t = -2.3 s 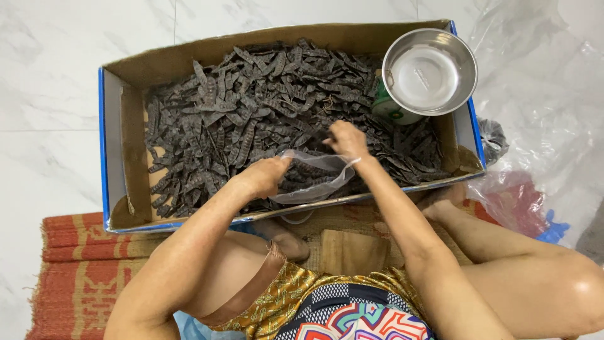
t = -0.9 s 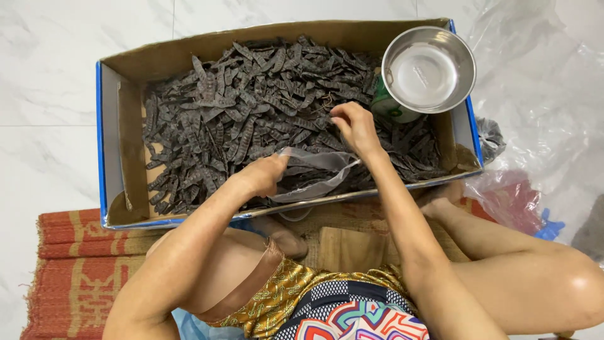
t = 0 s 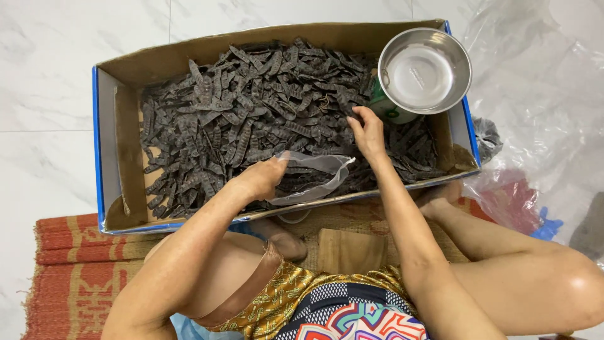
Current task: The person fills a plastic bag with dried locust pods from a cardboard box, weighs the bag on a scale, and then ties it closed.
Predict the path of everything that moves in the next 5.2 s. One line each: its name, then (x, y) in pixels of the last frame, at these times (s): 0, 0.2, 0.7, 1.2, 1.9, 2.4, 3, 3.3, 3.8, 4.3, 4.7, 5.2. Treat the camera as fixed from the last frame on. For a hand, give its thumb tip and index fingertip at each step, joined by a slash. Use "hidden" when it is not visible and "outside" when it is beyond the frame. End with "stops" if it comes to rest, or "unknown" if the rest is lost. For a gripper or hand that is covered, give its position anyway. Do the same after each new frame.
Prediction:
handful of dried locust pods: hidden hidden hidden (358, 106) (346, 139) (364, 137) (319, 150) (303, 176) hidden hidden hidden hidden
handful of dried locust pods: hidden hidden hidden hidden hidden hidden hidden hidden hidden hidden (359, 122) (339, 129)
right hand: (349, 121)/(351, 114) (344, 128)/(349, 122) (327, 127)/(341, 123) (348, 116)/(354, 107) (341, 154)/(332, 143) (360, 145)/(362, 134) (306, 160)/(309, 152) (314, 183)/(307, 169) (321, 130)/(324, 119) (311, 146)/(312, 134) (350, 127)/(350, 131) (325, 143)/(336, 129)

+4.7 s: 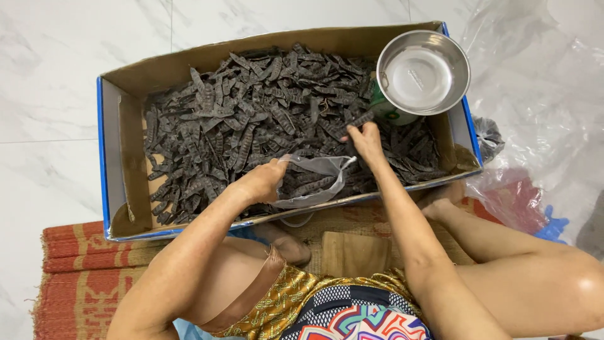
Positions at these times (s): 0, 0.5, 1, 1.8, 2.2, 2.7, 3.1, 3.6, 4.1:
handful of dried locust pods: (358, 123) (339, 130) (339, 140) (322, 161) (298, 154) hidden hidden hidden hidden
right hand: (349, 129)/(349, 132) (325, 145)/(335, 131) (330, 145)/(341, 133) (317, 174)/(326, 158) (290, 173)/(295, 161) (321, 157)/(320, 152) (376, 159)/(377, 135) (371, 139)/(372, 132) (353, 152)/(362, 133)

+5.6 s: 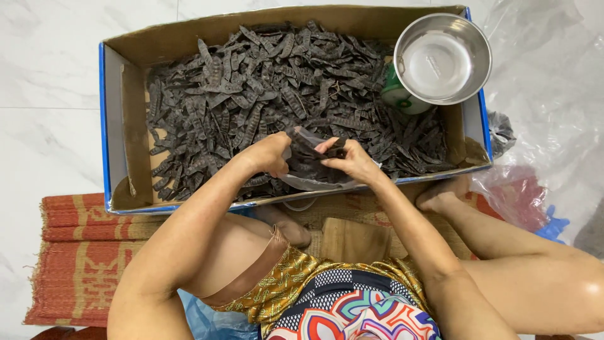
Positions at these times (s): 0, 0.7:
left hand: (286, 171)/(293, 143) (280, 172)/(295, 129)
right hand: (325, 162)/(321, 154) (338, 140)/(340, 125)

